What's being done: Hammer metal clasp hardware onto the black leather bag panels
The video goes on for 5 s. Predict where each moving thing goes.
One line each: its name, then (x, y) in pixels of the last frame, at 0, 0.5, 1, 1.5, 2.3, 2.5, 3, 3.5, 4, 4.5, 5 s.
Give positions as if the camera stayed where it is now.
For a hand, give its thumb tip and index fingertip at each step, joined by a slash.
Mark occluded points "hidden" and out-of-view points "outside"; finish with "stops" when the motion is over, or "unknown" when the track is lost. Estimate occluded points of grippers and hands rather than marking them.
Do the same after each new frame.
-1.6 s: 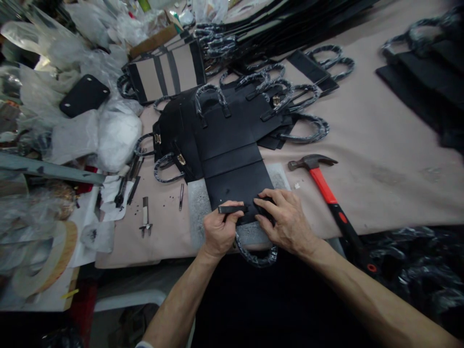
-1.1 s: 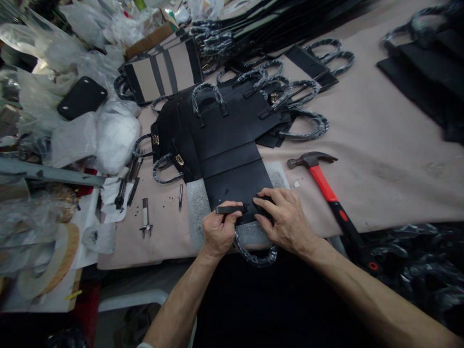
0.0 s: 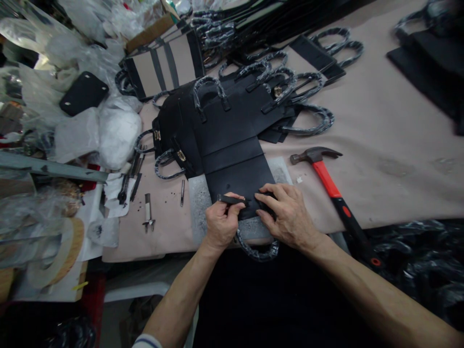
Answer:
claw hammer with red and black handle: (334, 194) (334, 194) (334, 194) (353, 228) (317, 289) hidden (325, 261) (340, 201) (332, 201) stops
flat dark steel chisel punch: (232, 200) (242, 204) (244, 203) (245, 200) (245, 201) (244, 199) (247, 203) (243, 204) (247, 202) (199, 197) (220, 203)
left hand: (239, 202)/(242, 199) (247, 205)/(249, 202) (246, 205)/(249, 203) (247, 204)/(251, 201) (247, 205)/(250, 201) (246, 205)/(250, 200) (247, 205)/(250, 203) (218, 204)/(220, 190) (249, 205)/(255, 201) (210, 197)/(214, 195) (226, 202)/(228, 199)
right hand: (260, 209)/(255, 198) (260, 209)/(255, 197) (307, 197)/(306, 179) (327, 209)/(332, 209) (337, 272)/(352, 276) (422, 299)/(419, 272) (343, 273)/(360, 283) (336, 205)/(341, 212) (254, 210)/(247, 193) stops

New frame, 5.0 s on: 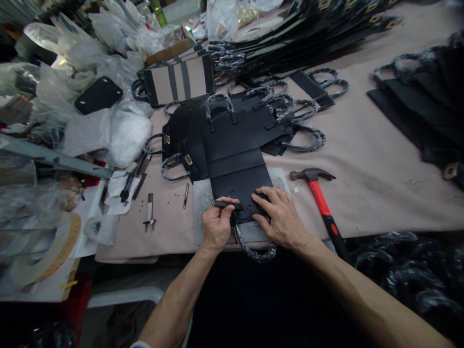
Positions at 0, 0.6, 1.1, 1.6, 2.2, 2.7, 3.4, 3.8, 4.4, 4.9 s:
flat dark steel chisel punch: (225, 205) (201, 199) (174, 195) (170, 193) (170, 193) (170, 193) (170, 193) (170, 193) (170, 193) (205, 188)
left hand: (231, 203)/(232, 201) (208, 197)/(209, 197) (176, 197)/(174, 193) (189, 198)/(187, 199) (188, 198)/(187, 199) (189, 198)/(187, 200) (187, 197)/(185, 198) (185, 198)/(184, 200) (171, 208)/(166, 208) (211, 194)/(204, 186)
right hand: (255, 214)/(252, 197) (256, 214)/(252, 197) (255, 213)/(252, 198) (256, 215)/(252, 198) (257, 215)/(253, 202) (257, 214)/(256, 204) stops

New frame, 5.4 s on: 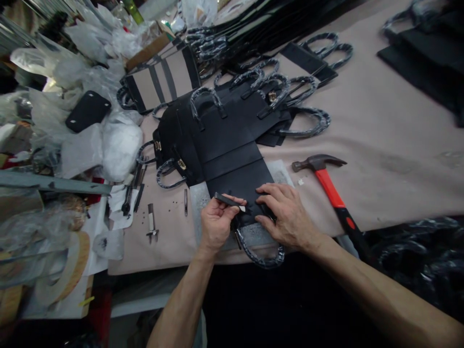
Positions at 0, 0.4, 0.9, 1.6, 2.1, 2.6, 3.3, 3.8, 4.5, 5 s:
claw hammer with red and black handle: (337, 202) (337, 202) (337, 202) (337, 202) (337, 202) (349, 218) (310, 226) (328, 222) (341, 206) (341, 206)
flat dark steel chisel punch: (230, 201) (229, 198) (233, 198) (239, 205) (242, 206) (245, 205) (249, 201) (249, 204) (249, 204) (226, 212)
left hand: (239, 205)/(233, 201) (240, 201)/(234, 199) (242, 203)/(240, 199) (244, 208)/(248, 205) (246, 209)/(248, 207) (245, 210)/(249, 208) (248, 211)/(251, 205) (248, 211)/(252, 206) (251, 213)/(254, 207) (230, 213)/(234, 208)
right hand: (258, 215)/(257, 205) (259, 215)/(257, 205) (258, 215)/(257, 205) (258, 215)/(257, 205) (298, 201)/(301, 190) (327, 209)/(334, 212) (325, 252)/(342, 256) (329, 257)/(350, 261) (296, 208)/(293, 186) (257, 219)/(249, 202)

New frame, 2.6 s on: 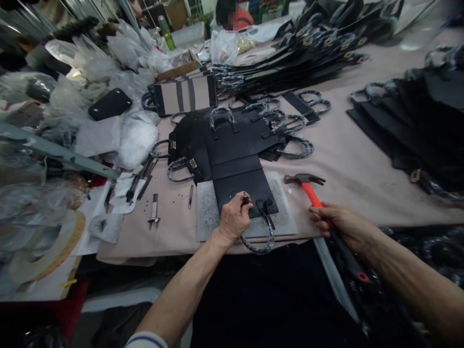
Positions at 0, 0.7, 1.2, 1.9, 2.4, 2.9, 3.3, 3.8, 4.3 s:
claw hammer with red and black handle: (323, 215) (297, 204) (308, 204) (319, 211) stops
flat dark steel chisel punch: (246, 200) (249, 198) (249, 201) (250, 200) (232, 201) (173, 198) (175, 202) (177, 206) (177, 206)
thin round metal hole punch: (191, 196) (191, 196) (191, 196) (191, 196) (191, 196) (191, 196) (192, 190) (229, 190) (236, 195)
left hand: (247, 204)/(250, 201) (248, 205)/(252, 200) (248, 206)/(253, 201) (251, 206)/(254, 202) (238, 200)/(240, 197) (175, 207)/(173, 206) (193, 196)/(190, 198) (233, 193)/(233, 194) (240, 194)/(240, 197)
right hand: (309, 207)/(313, 210) (305, 214)/(315, 221) (307, 219)/(320, 227) (286, 205)/(285, 189) (254, 213)/(249, 199) stops

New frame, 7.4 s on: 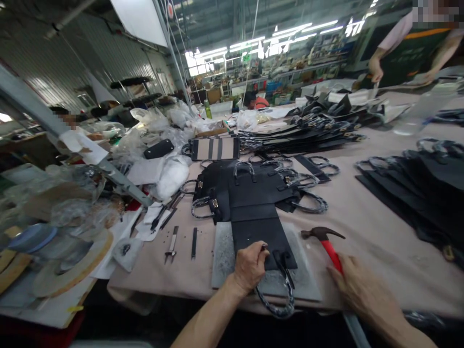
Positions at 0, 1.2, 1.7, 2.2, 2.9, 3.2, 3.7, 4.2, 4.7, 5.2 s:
black leather bag panel with wrapped handles: (253, 209) hidden (306, 220) (398, 213) (403, 205) (431, 202) (461, 196) (416, 200) stops
black leather bag panel with gold clasp: (223, 193) (223, 193) (223, 193) (223, 193) (223, 193) (223, 193) (223, 193) (223, 193) (247, 194) (242, 204)
thin round metal hole punch: (264, 246) hidden hidden hidden hidden hidden hidden (202, 233) stops

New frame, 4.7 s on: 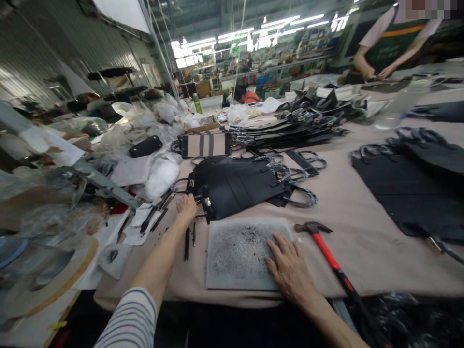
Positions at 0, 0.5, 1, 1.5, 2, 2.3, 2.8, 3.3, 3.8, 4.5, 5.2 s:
black leather bag panel with gold clasp: (239, 190) (235, 202) (251, 218) (250, 213) stops
two-pronged steel punch: (166, 248) (166, 248) (166, 248) (166, 248) (166, 248) (165, 245) (214, 242) (219, 244) (219, 252) (225, 257) (227, 264)
left hand: (195, 202)/(194, 201) (191, 220)/(183, 227) (258, 290)/(254, 302) (261, 285)/(263, 298) (182, 252)/(182, 253) (171, 247)/(165, 247) (219, 245)/(215, 242) (229, 251)/(225, 245) (232, 257)/(228, 253) (236, 264)/(233, 258) (237, 266)/(235, 263)
right hand: (270, 256)/(268, 242) (269, 256)/(268, 242) (276, 249)/(274, 232) (272, 249)/(269, 234) (266, 262)/(265, 241) (266, 259)/(264, 240) stops

